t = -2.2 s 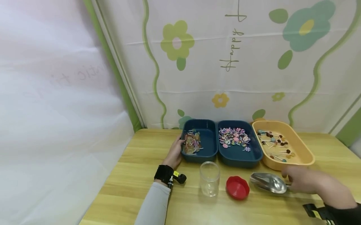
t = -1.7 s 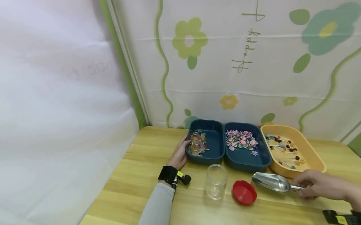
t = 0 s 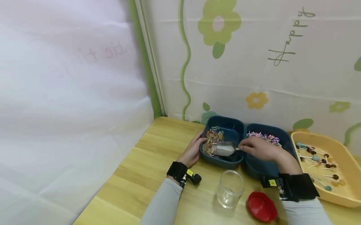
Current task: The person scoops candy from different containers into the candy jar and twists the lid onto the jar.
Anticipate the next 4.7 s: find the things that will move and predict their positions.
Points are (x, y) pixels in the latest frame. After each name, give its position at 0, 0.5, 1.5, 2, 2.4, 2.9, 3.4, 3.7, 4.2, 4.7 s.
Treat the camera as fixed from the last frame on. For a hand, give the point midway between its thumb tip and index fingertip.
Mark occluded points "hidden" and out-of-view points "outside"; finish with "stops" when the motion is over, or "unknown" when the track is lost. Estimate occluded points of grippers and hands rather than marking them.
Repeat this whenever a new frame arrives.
metal scoop: (225, 149) (222, 149) (219, 142) (225, 136) (242, 128) (278, 144) (279, 167) (275, 175) (274, 177) (274, 178)
yellow and pink lollipops: hidden hidden hidden (215, 134) (244, 132) (281, 149) (282, 172) (277, 179) (251, 181) hidden
right hand: (240, 150) (238, 150) (235, 146) (243, 143) (263, 139) (309, 150) (310, 166) (304, 171) (300, 173) (301, 173)

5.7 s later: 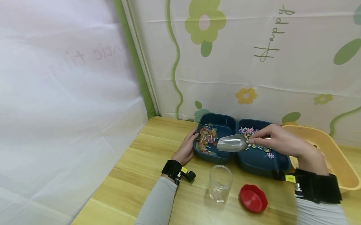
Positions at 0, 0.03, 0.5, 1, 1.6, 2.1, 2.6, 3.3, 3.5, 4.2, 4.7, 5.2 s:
metal scoop: (234, 143) (233, 143) (220, 147) (214, 147) (211, 146) (212, 142) (215, 136) (235, 125) (243, 129) (261, 152) (261, 164) (261, 167)
orange lollipops: hidden hidden hidden hidden (200, 146) (200, 143) (201, 134) (242, 131) (250, 135) (267, 157) (265, 169) (259, 171)
right hand: (252, 144) (250, 145) (234, 147) (226, 148) (227, 147) (228, 144) (232, 140) (261, 131) (271, 133) (291, 149) (290, 158) (287, 161)

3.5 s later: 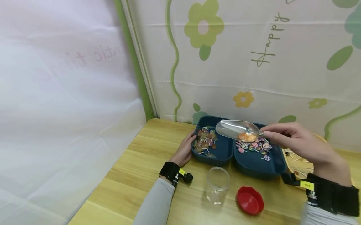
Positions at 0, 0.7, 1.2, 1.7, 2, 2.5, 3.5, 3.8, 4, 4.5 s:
metal scoop: (240, 131) (257, 153) (257, 166) (257, 168) (257, 168) (256, 168) (256, 168) (250, 158) (242, 151) (222, 145)
orange lollipops: (247, 137) (263, 158) (261, 170) (256, 173) (255, 173) (245, 174) (212, 192) (212, 192) (212, 192) hidden
right hand: (267, 135) (286, 150) (285, 160) (282, 162) (281, 163) (281, 163) (282, 163) (274, 153) (263, 148) (239, 145)

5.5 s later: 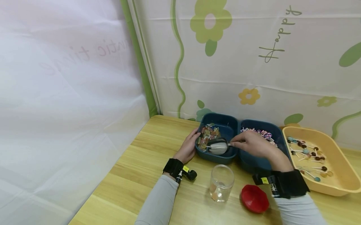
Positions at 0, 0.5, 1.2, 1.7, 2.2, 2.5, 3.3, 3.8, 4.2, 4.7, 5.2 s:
metal scoop: (218, 146) (212, 147) (212, 144) (211, 144) (213, 135) (214, 134) (226, 128) (245, 124) (259, 133) (267, 147) (259, 165)
yellow lollipop: hidden hidden (201, 143) (200, 144) (203, 134) (206, 135) (218, 129) (251, 131) (266, 139) (276, 154) (266, 169)
right hand: (231, 146) (225, 147) (228, 143) (227, 145) (229, 140) (230, 139) (246, 133) (271, 131) (289, 136) (299, 147) (287, 158)

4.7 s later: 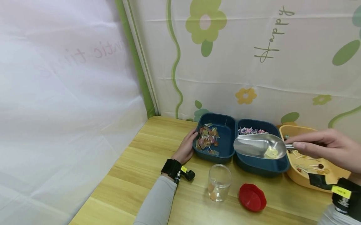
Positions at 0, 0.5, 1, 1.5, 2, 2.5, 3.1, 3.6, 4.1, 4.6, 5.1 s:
metal scoop: (263, 146) (256, 163) (255, 166) (254, 165) (243, 150) (225, 144) (214, 146) (210, 145) (210, 142) (212, 137) (216, 133)
yellow lollipop: (271, 153) (262, 168) (246, 169) hidden hidden hidden hidden hidden hidden hidden hidden
amber lollipops: hidden hidden hidden hidden hidden hidden hidden hidden (199, 143) (201, 139) (205, 134)
right hand: (294, 145) (283, 156) (279, 158) (278, 157) (268, 145) (243, 143) (228, 145) (223, 145) (226, 143) (229, 141) (233, 138)

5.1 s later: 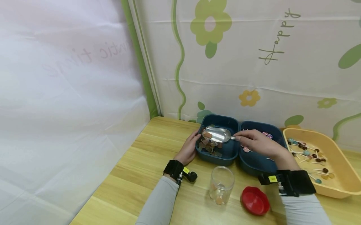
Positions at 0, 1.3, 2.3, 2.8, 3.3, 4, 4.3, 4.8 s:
metal scoop: (219, 134) (255, 156) (259, 171) (253, 161) (233, 149) (218, 148) (212, 147) (211, 147)
amber lollipops: (208, 135) (262, 162) (229, 176) hidden hidden hidden hidden hidden
right hand: (236, 140) (284, 152) (286, 164) (281, 156) (253, 148) (232, 148) (225, 148) (226, 147)

